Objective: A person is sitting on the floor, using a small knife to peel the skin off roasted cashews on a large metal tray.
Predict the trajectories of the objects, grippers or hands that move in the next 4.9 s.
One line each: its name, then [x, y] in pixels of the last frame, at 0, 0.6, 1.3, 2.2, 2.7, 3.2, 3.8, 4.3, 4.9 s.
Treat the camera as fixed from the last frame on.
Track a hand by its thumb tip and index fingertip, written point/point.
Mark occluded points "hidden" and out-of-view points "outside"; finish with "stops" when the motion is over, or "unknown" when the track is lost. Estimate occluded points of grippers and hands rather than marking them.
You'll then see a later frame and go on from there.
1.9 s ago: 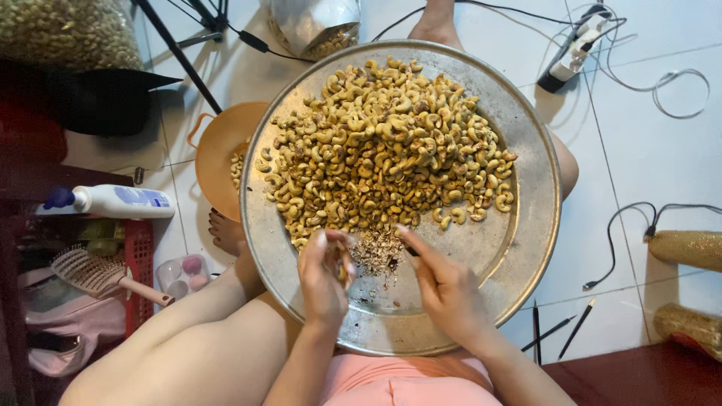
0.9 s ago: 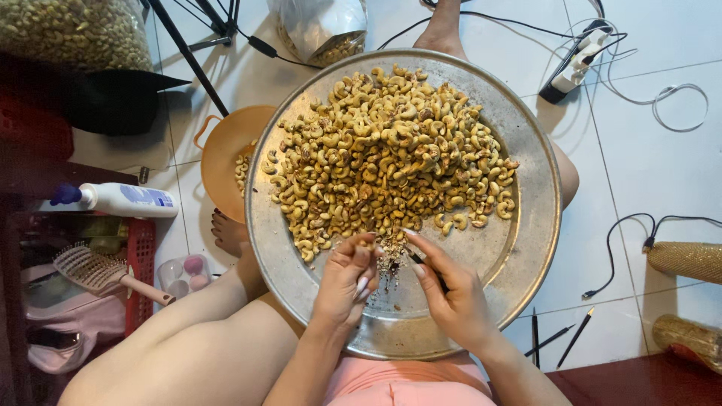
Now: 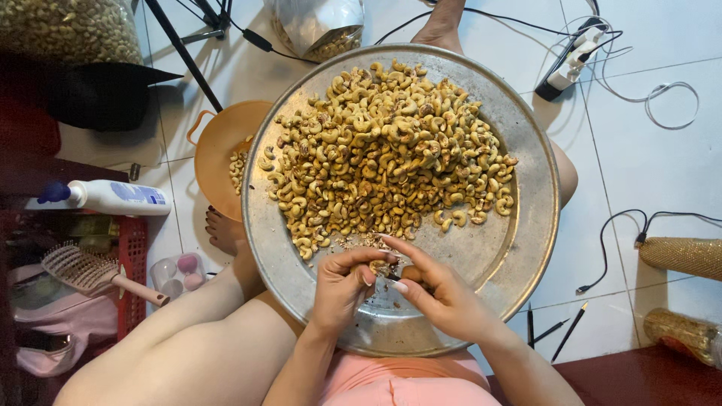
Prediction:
small black-handled knife: [396, 276] [397, 270] [397, 267] [394, 270] [417, 257] [413, 257] [389, 272] stops
cashew nut: [376, 265] [372, 256] [372, 262] [368, 261] [368, 246] [365, 249] [371, 260] stops
left hand: [373, 268]/[383, 255] [364, 257]/[374, 249] [377, 260]/[371, 269] [371, 262]/[368, 266] [360, 244]/[374, 235] [362, 253]/[367, 239] [365, 269]/[375, 255] [382, 270]/[378, 256] [380, 268]/[378, 257]
right hand: [395, 283]/[381, 237] [396, 280]/[389, 233] [398, 280]/[386, 243] [396, 282]/[383, 248] [417, 267]/[411, 227] [412, 264]/[403, 225] [391, 281]/[378, 242] [396, 275]/[381, 248] [394, 281]/[385, 250]

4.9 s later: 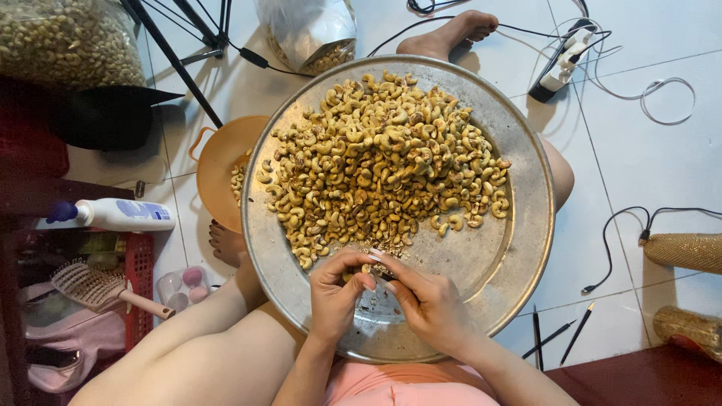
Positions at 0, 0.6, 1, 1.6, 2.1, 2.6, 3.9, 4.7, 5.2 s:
small black-handled knife: [386, 275] [389, 278] [390, 275] [386, 283] [386, 282] [396, 276] [404, 270] stops
handful of peeled cashews: hidden hidden hidden hidden hidden hidden hidden [332, 248] [310, 241]
left hand: [376, 275]/[373, 264] [382, 277]/[375, 260] [369, 276]/[373, 258] [363, 283]/[373, 266] [362, 278]/[375, 262] [362, 274]/[373, 260] [334, 235]/[318, 220] [325, 234]/[333, 228] [328, 230]/[323, 220]
right hand: [390, 287]/[380, 257] [393, 290]/[382, 259] [394, 286]/[382, 257] [389, 291]/[376, 256] [389, 290]/[376, 252] [396, 284]/[397, 247] [405, 277]/[400, 240] stops

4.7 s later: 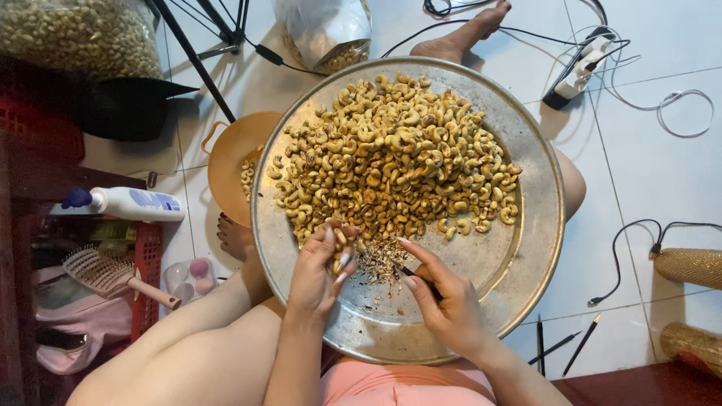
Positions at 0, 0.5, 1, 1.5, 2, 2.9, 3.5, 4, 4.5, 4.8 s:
small black-handled knife: [407, 272] [407, 271] [408, 272] [402, 276] [408, 275] [398, 273] [395, 274] [394, 277] [396, 270] [398, 273]
handful of peeled cashews: [340, 246] [317, 238] [326, 243] hidden hidden hidden hidden hidden hidden hidden
left hand: [333, 231]/[342, 226] [337, 227]/[332, 218] [355, 266]/[338, 220] [210, 149]/[207, 132] [374, 249]/[354, 240] [375, 269]/[378, 255] [374, 272]/[380, 256] [374, 274]/[382, 261] [370, 277]/[385, 261] [380, 277]/[384, 259]
right hand: [408, 280]/[404, 243] [408, 280]/[404, 243] [410, 281]/[405, 242] [404, 284]/[398, 246] [409, 284]/[403, 245] [400, 283]/[388, 240] [397, 284]/[382, 248] [397, 287]/[380, 250] [401, 279]/[390, 250] [403, 285]/[386, 251]

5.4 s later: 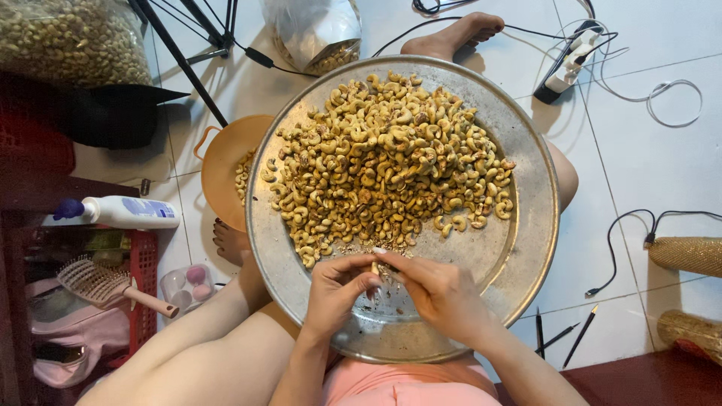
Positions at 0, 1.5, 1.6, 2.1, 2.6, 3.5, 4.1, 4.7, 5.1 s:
left hand: [378, 278]/[376, 259] [374, 277]/[366, 263] [373, 276]/[367, 261] [367, 275]/[362, 254] [370, 270]/[364, 252] [377, 277]/[373, 265] [374, 278]/[371, 265] [375, 281]/[365, 263] [377, 282]/[367, 260]
right hand: [399, 278]/[382, 252] [393, 290]/[382, 255] stops

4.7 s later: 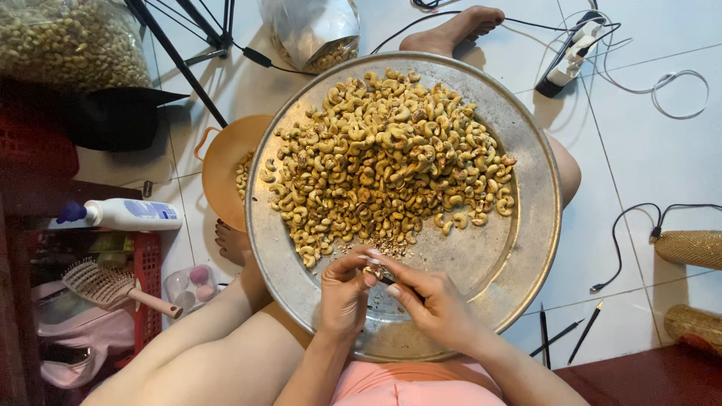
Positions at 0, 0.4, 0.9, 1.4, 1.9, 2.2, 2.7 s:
small black-handled knife: [386, 279] [387, 276] [387, 274] [401, 268] [394, 270] stops
cashew nut: [370, 271] [373, 267] [367, 264] [351, 255] [372, 266] stops
left hand: [374, 279]/[364, 261] [375, 280]/[365, 259] [377, 278]/[364, 248] [351, 259]/[352, 246] [374, 272]/[378, 257] [376, 275]/[378, 259] [381, 276]/[380, 264]
right hand: [387, 290]/[373, 254] [391, 288]/[378, 255] [393, 287]/[382, 260] [401, 277]/[389, 239] [397, 280]/[383, 244] [398, 280]/[380, 246] [400, 283]/[382, 253]

